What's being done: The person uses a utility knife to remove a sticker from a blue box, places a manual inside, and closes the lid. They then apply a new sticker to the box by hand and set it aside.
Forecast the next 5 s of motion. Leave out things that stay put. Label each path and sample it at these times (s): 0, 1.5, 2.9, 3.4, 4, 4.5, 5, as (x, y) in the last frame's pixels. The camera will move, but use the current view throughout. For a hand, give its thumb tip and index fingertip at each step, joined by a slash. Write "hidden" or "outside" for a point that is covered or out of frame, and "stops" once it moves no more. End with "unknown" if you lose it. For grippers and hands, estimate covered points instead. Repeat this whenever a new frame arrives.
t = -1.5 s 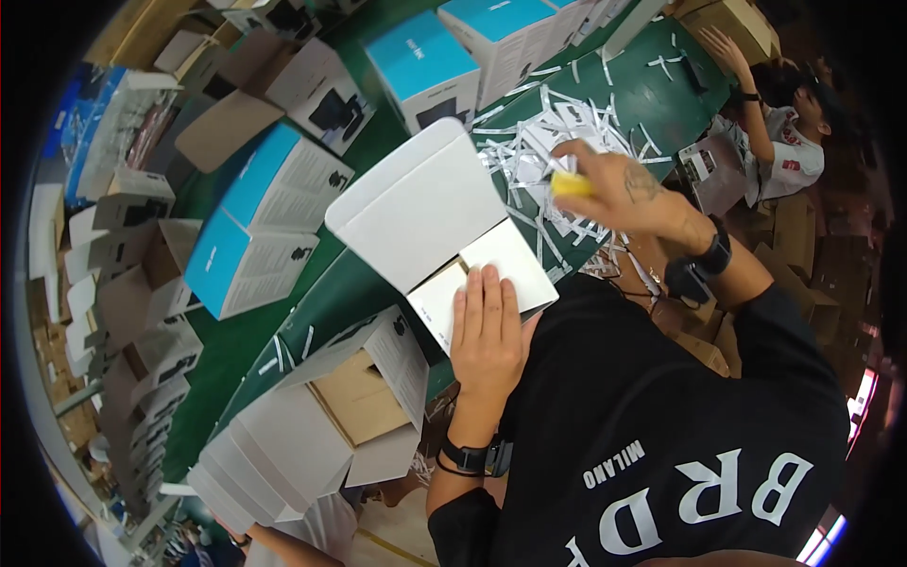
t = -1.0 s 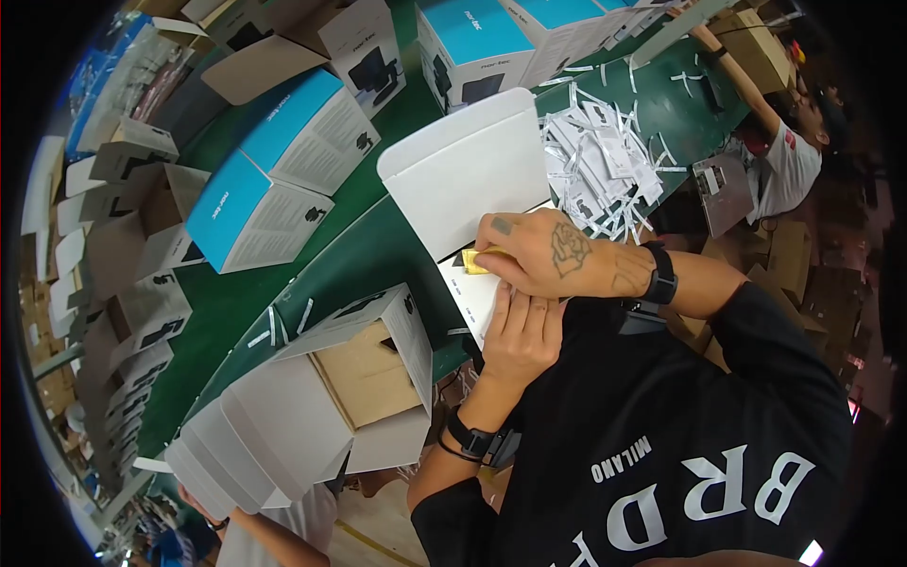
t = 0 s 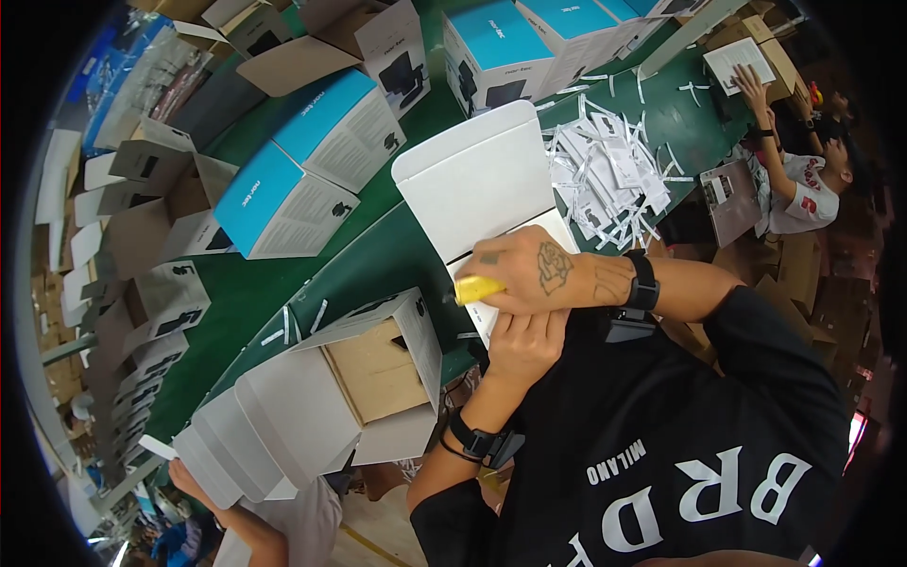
yellow utility knife: (476, 289) (616, 310) (602, 340) (596, 330) (638, 368) (586, 182) (561, 224)
blue and white product box: (499, 255) (514, 297) (501, 318) (494, 326) (490, 326) (511, 344) (477, 348)
white sticker strip: hidden (493, 335) (493, 335) (492, 345) (514, 370) hidden hidden
left hand: (565, 305)/(554, 298) (537, 323)/(518, 287) (521, 337)/(514, 297) (532, 342)/(516, 305) (554, 343)/(526, 303) (498, 383)/(484, 360) (452, 413)/(422, 408)
right hand: (480, 296)/(473, 281) (620, 310)/(612, 303) (600, 348)/(597, 324) (597, 336)/(601, 323) (642, 406)/(654, 395) (576, 200)/(577, 173) (477, 302)/(465, 178)

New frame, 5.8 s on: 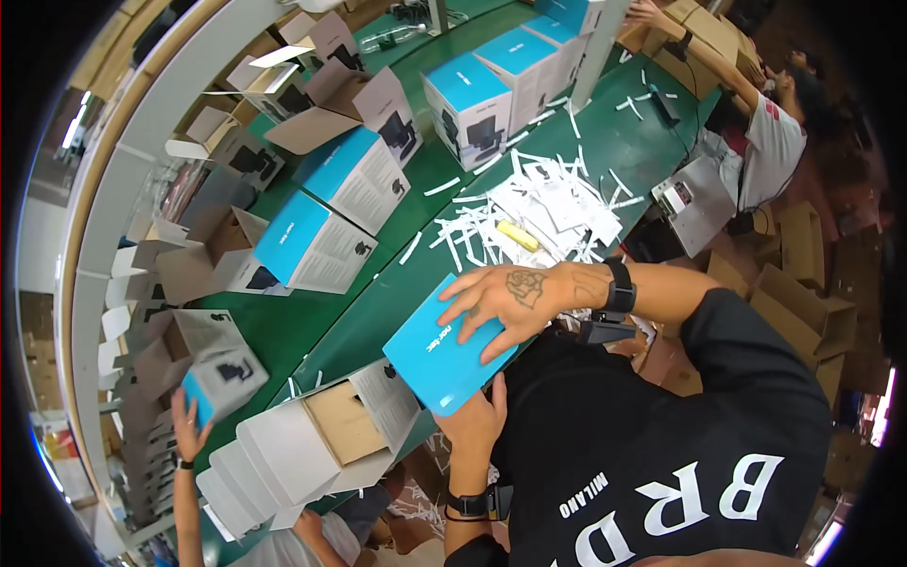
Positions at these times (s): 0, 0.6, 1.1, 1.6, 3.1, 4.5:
blue and white product box: (451, 344) (444, 343) (433, 345) (429, 350) (331, 332) (269, 270)
blue and white product box: (368, 108) (368, 108) (368, 108) (368, 108) (368, 108) (418, 342)
left hand: (499, 375)/(467, 353) (492, 375)/(464, 350) (445, 391)/(421, 363) (451, 396)/(421, 368) (364, 395)/(308, 333) (436, 394)/(410, 384)
right hand: (497, 366)/(461, 340) (506, 358)/(448, 336) (490, 360)/(441, 341) (487, 375)/(442, 345) (429, 183)/(402, 145) (505, 273)/(503, 261)

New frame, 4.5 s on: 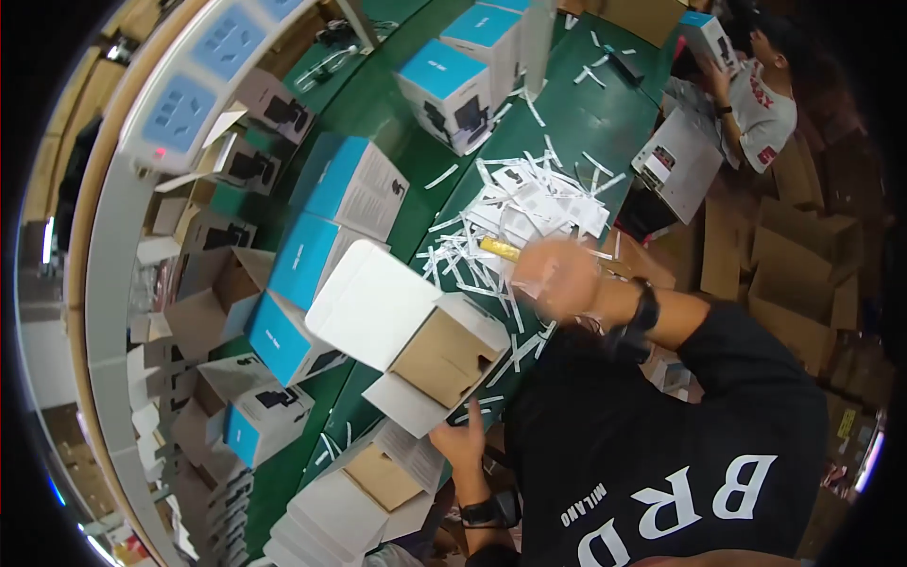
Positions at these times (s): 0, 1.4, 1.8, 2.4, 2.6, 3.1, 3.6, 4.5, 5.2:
yellow utility knife: (500, 249) (500, 249) (500, 249) (500, 249) (494, 257) (479, 277) (458, 310) (408, 393) (417, 434)
blue and white product box: (444, 357) (450, 371) (454, 349) (444, 383) (447, 384) (442, 397) (436, 402) (449, 406) (422, 393)
white paper manual: (536, 288) (421, 434) hidden hidden hidden hidden hidden hidden hidden
left hand: (472, 398)/(445, 394) (438, 448)/(449, 435) (435, 453)/(404, 440) (426, 441)/(393, 432) (422, 449)/(373, 437) (499, 411)/(438, 385) (474, 417)/(417, 398) (482, 422)/(424, 398) (467, 425)/(414, 403)
right hand: (510, 287)/(505, 275) (403, 409)/(398, 398) (417, 437)/(395, 422) (450, 402)/(419, 376) (437, 381)/(408, 344) (484, 295)/(483, 275) (474, 310)/(471, 309) (450, 385)/(447, 375) (435, 403)/(430, 393)

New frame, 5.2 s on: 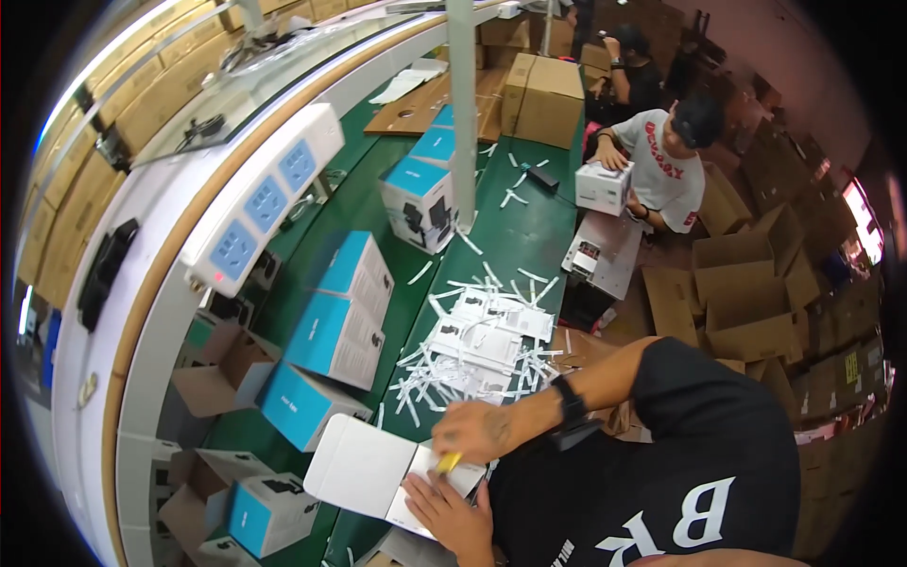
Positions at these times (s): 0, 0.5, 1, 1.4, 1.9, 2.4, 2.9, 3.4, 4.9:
yellow utility knife: (448, 462) (417, 484) (414, 501) (414, 510) (401, 528) (387, 405) (494, 476) (491, 486) (447, 474)
blue and white product box: (429, 489) (423, 492) (431, 498) (432, 491) (428, 501) (429, 507) (432, 519) (438, 523) (428, 510)
left hand: (482, 488)/(429, 478) (487, 480)/(460, 476) (488, 491)/(468, 489) (491, 488)/(474, 488) (485, 498)/(473, 497) (479, 512)/(458, 509) (444, 532)/(425, 508) (454, 535)/(435, 512) (461, 499)/(438, 485)
right hand: (450, 463)/(443, 456) (426, 487)/(404, 480) (420, 507)/(409, 500) (424, 515)/(411, 507) (413, 521)/(399, 515) (378, 427)/(367, 430) (501, 482)/(498, 477) (496, 492)/(502, 492) (464, 468)/(463, 456)

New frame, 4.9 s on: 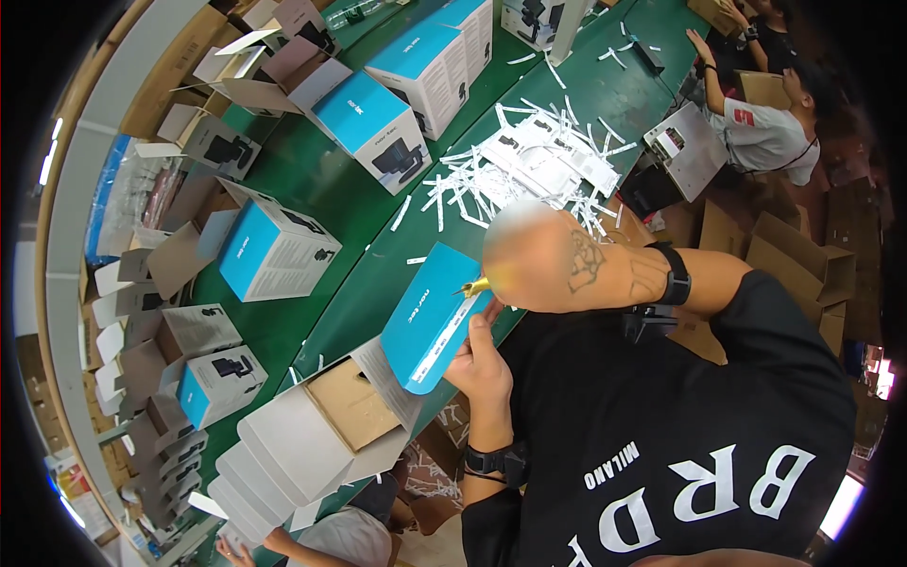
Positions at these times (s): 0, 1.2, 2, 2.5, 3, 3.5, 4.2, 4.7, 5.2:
yellow utility knife: (478, 286) (534, 253) (498, 259) (553, 125) (459, 173) (475, 181) stops
blue and white product box: (434, 318) (454, 311) (466, 302) (474, 300) (444, 308) (430, 327) (433, 325) (422, 326) (419, 321)
white sticker strip: (444, 340) (444, 340) (490, 315) hidden hidden hidden hidden hidden hidden
left hand: (473, 318)/(455, 292) (491, 301)/(485, 254) (515, 286)/(510, 250) (512, 289)/(499, 263) (495, 332)/(493, 297) (495, 337)/(492, 303) (447, 365)/(423, 342) (437, 385)/(425, 353) (458, 359)/(412, 318)
right hand: (496, 286)/(500, 271) (544, 264)/(541, 249) (523, 246)/(522, 231) (547, 150)/(542, 143) (450, 220)/(450, 209) (457, 326)/(407, 319) (490, 336)/(448, 318) (487, 350)/(437, 337) (470, 359)/(428, 325)

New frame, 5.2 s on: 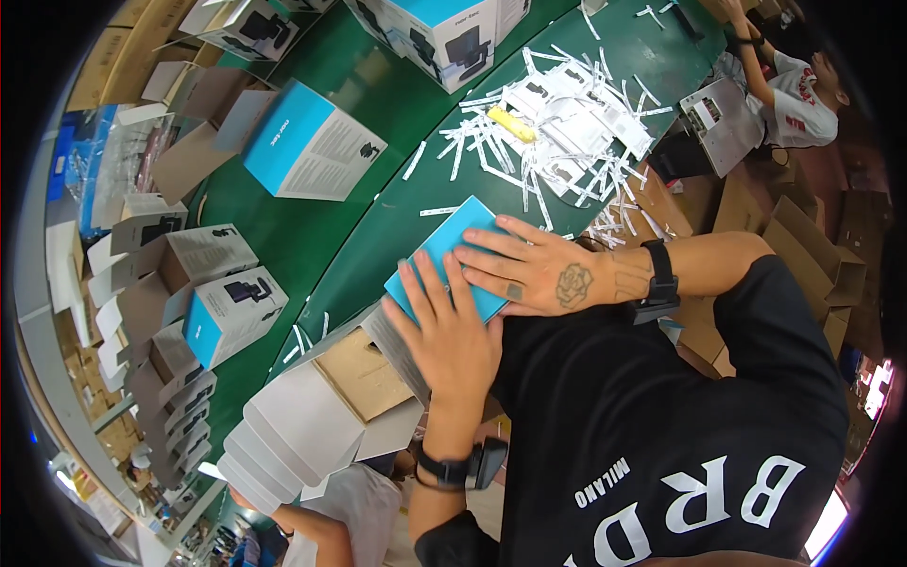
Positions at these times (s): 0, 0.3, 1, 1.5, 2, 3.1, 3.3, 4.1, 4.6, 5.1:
blue and white product box: (453, 269) (467, 260) (486, 272) (498, 265) (486, 257) (473, 289) (469, 290) (498, 294) (482, 273) (475, 271)
left hand: (495, 314)/(447, 266) (514, 292)/(455, 243) (461, 274)/(438, 245) (462, 271)/(440, 243) (519, 309)/(435, 302) (516, 323)/(434, 315) (517, 322)/(435, 314) (538, 332)/(440, 330) (504, 302)/(414, 293) (506, 298)/(415, 289)
right hand: (509, 315)/(467, 274) (515, 316)/(475, 261) (492, 265)/(456, 230) (532, 293)/(472, 257) (521, 317)/(452, 318) (533, 312)/(500, 337) (533, 314)/(493, 348) (554, 316)/(514, 351) (544, 304)/(503, 333) (540, 299)/(492, 335)

